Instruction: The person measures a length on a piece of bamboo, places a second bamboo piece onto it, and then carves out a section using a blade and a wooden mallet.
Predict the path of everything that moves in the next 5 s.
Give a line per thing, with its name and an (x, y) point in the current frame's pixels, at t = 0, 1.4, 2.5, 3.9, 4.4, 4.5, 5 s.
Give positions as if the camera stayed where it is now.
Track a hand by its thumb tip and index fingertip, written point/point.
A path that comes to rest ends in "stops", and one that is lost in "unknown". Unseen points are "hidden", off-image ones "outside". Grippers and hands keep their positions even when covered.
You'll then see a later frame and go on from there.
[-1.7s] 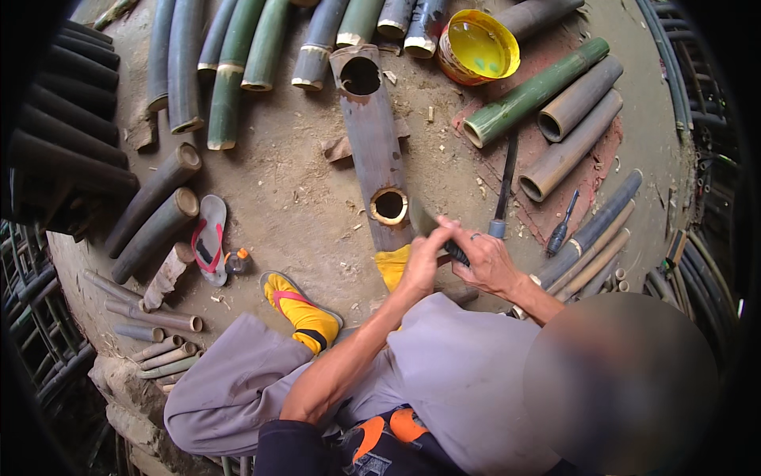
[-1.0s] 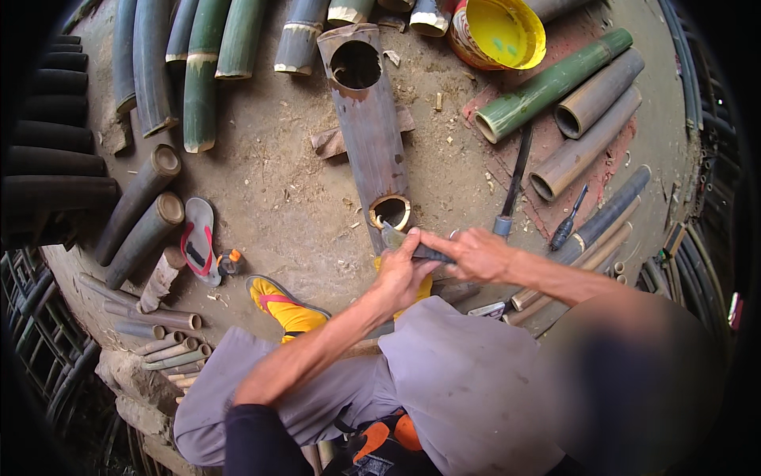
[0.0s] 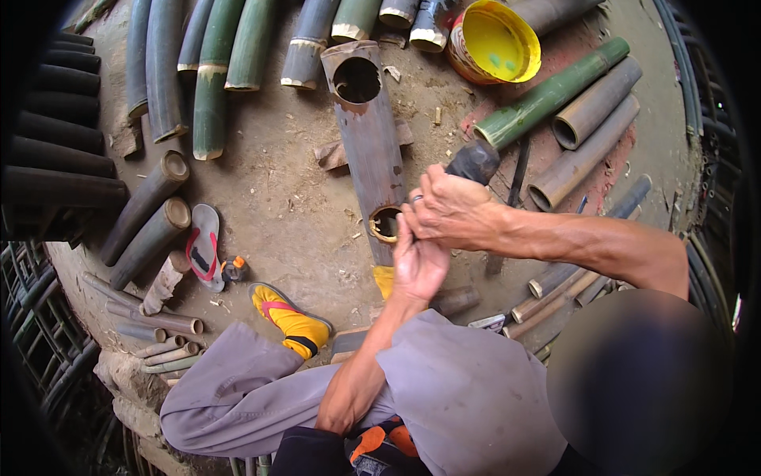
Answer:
curved knife with black wrapped handle: (438, 193) (440, 210) (441, 245) (439, 244) (385, 274) (365, 268) (350, 208)
left hand: (397, 217)/(413, 199) (396, 212)/(416, 204) (428, 230)/(450, 223) (449, 271)/(463, 253) (385, 314)/(374, 301) (362, 303)/(348, 295) (314, 207)/(318, 191)
right hand: (427, 219)/(417, 200) (420, 223)/(423, 211) (477, 245)/(439, 228) (445, 263)/(450, 250) (377, 296)/(367, 290) (358, 289)/(350, 283) (339, 226)/(340, 188)

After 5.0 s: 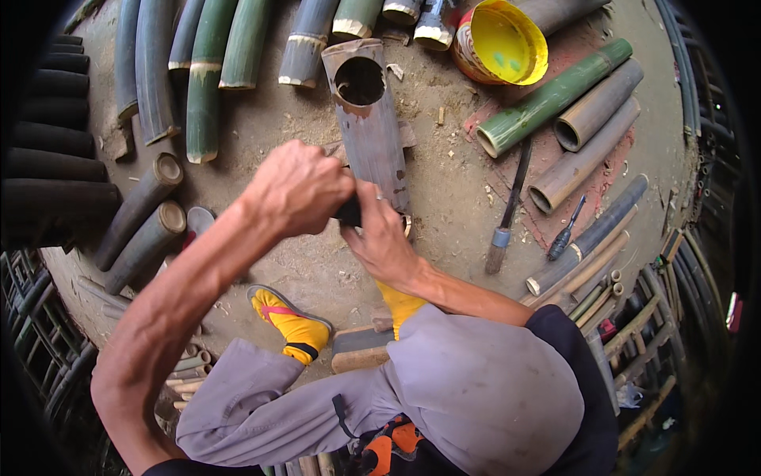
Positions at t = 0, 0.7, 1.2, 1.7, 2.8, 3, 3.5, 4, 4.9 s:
curved knife with black wrapped handle: (353, 212) (329, 262) (335, 266) (370, 282) (348, 257) (343, 235) (362, 280) (351, 256) (438, 211)
left hand: (316, 210)/(320, 194) (293, 268)/(294, 253) (303, 276)/(300, 259) (368, 315)/(356, 305) (320, 287)/(314, 270) (307, 249)/(309, 231) (352, 315)/(342, 301) (322, 291)/(316, 271) (428, 324)/(406, 259)
right hand: (341, 229)/(343, 191) (327, 276)/(318, 243) (336, 276)/(323, 251) (363, 298)/(369, 297) (345, 262)/(323, 253) (348, 242)/(330, 222) (361, 292)/(350, 285) (347, 269)/(330, 261) (419, 263)/(418, 222)

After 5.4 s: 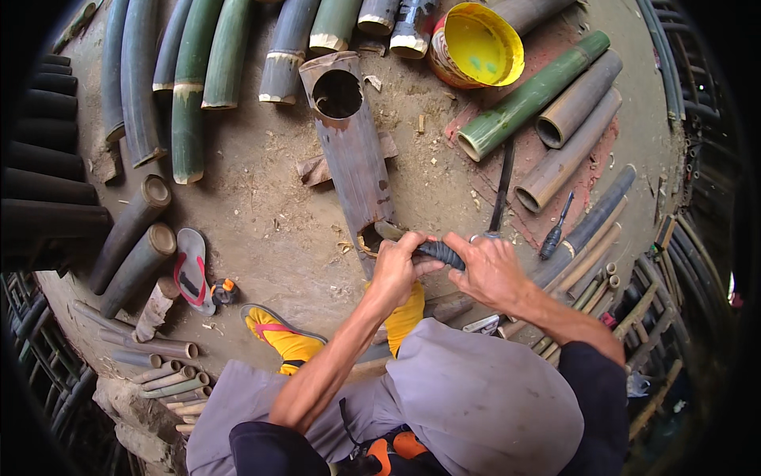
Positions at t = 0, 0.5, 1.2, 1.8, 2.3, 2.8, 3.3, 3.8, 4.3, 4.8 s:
curved knife with black wrapped handle: (430, 248) (435, 228) (411, 280) (423, 258) (420, 221) (337, 286) (330, 284) (386, 298) (322, 267) (328, 218)
left hand: (422, 234)/(433, 239) (414, 224)/(428, 209) (403, 267)/(410, 277) (421, 247)/(432, 252) (412, 255)/(434, 244) (301, 333)/(297, 301) (305, 314)/(300, 291) (389, 333)/(376, 320) (289, 292)/(286, 277) (294, 223)/(300, 210)
right hand: (457, 272)/(452, 245) (451, 212)/(442, 201) (428, 304)/(421, 278) (444, 277)/(442, 250) (436, 229)/(436, 216) (335, 300)/(314, 278) (328, 296)/(311, 279) (383, 312)/(380, 311) (321, 276)/(301, 264) (324, 242)/(328, 218)

